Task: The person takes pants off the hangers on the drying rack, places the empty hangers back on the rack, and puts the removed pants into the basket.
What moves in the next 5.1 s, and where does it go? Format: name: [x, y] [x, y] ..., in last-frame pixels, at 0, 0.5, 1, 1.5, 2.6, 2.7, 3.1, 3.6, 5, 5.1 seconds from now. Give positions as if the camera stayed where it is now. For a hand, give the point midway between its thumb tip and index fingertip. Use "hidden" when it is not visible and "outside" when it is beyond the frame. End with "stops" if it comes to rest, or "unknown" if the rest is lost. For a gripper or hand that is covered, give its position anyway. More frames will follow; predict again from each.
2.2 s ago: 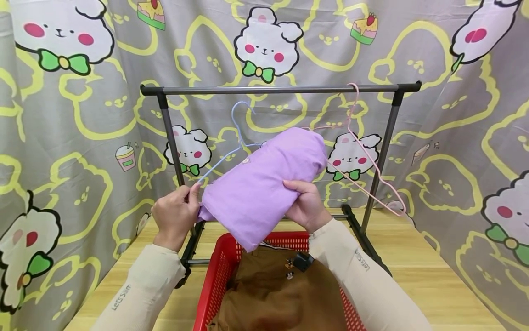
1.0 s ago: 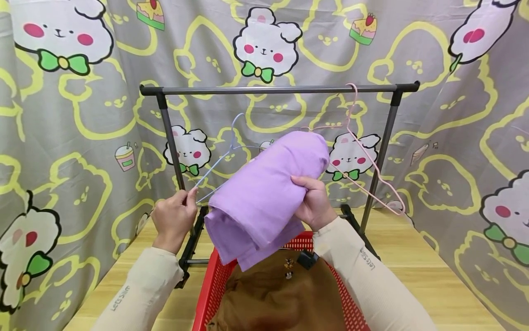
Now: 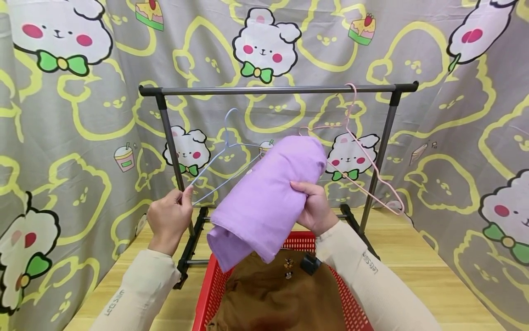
folded lilac pants: [268, 200] [267, 206] [268, 213] [268, 220] [270, 229] [270, 229] [273, 232] [275, 237] [259, 249] [259, 252]
light blue hanger: [224, 160] [222, 156] [219, 149] [217, 142] [214, 135] [213, 136] [214, 139] [214, 144] [216, 147] [217, 147]
left hand: [185, 199] [181, 195] [178, 190] [177, 183] [178, 173] [178, 174] [179, 176] stops
right hand: [286, 181] [285, 187] [283, 195] [282, 202] [283, 209] [283, 209] [286, 211] [289, 215] [273, 228] [272, 230]

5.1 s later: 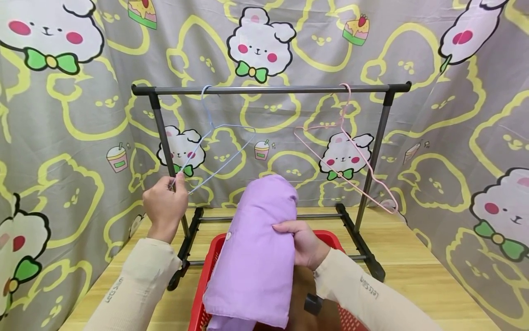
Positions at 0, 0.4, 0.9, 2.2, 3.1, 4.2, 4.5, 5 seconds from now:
folded lilac pants: [255, 252] [254, 256] [262, 259] [276, 264] [281, 266] [285, 272] stops
left hand: [176, 179] [177, 179] [181, 183] [140, 189] [160, 190] [217, 245] stops
right hand: [268, 230] [268, 235] [274, 237] [295, 241] [306, 250] [312, 265] [313, 267] [316, 249]

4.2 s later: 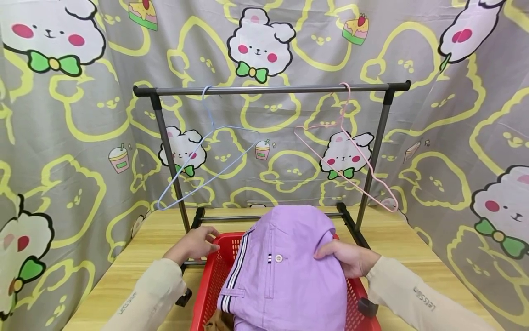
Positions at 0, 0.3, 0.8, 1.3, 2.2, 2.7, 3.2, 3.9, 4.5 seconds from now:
folded lilac pants: [286, 270] [286, 271] [286, 270] [287, 270] [285, 273] [285, 276] [284, 278] [283, 278] [282, 282]
right hand: [313, 263] [314, 265] [317, 247] [314, 214] [282, 237] [282, 250] [280, 262] [273, 257] [269, 268]

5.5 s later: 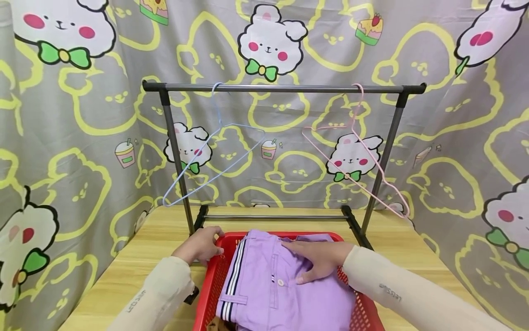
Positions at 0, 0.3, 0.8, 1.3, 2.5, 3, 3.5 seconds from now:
left hand: [224, 245] [245, 248] [244, 254] [248, 267] [254, 280] [272, 326] [270, 322]
right hand: [289, 263] [303, 263] [304, 264] [308, 262] [307, 271] [306, 303] [303, 306]

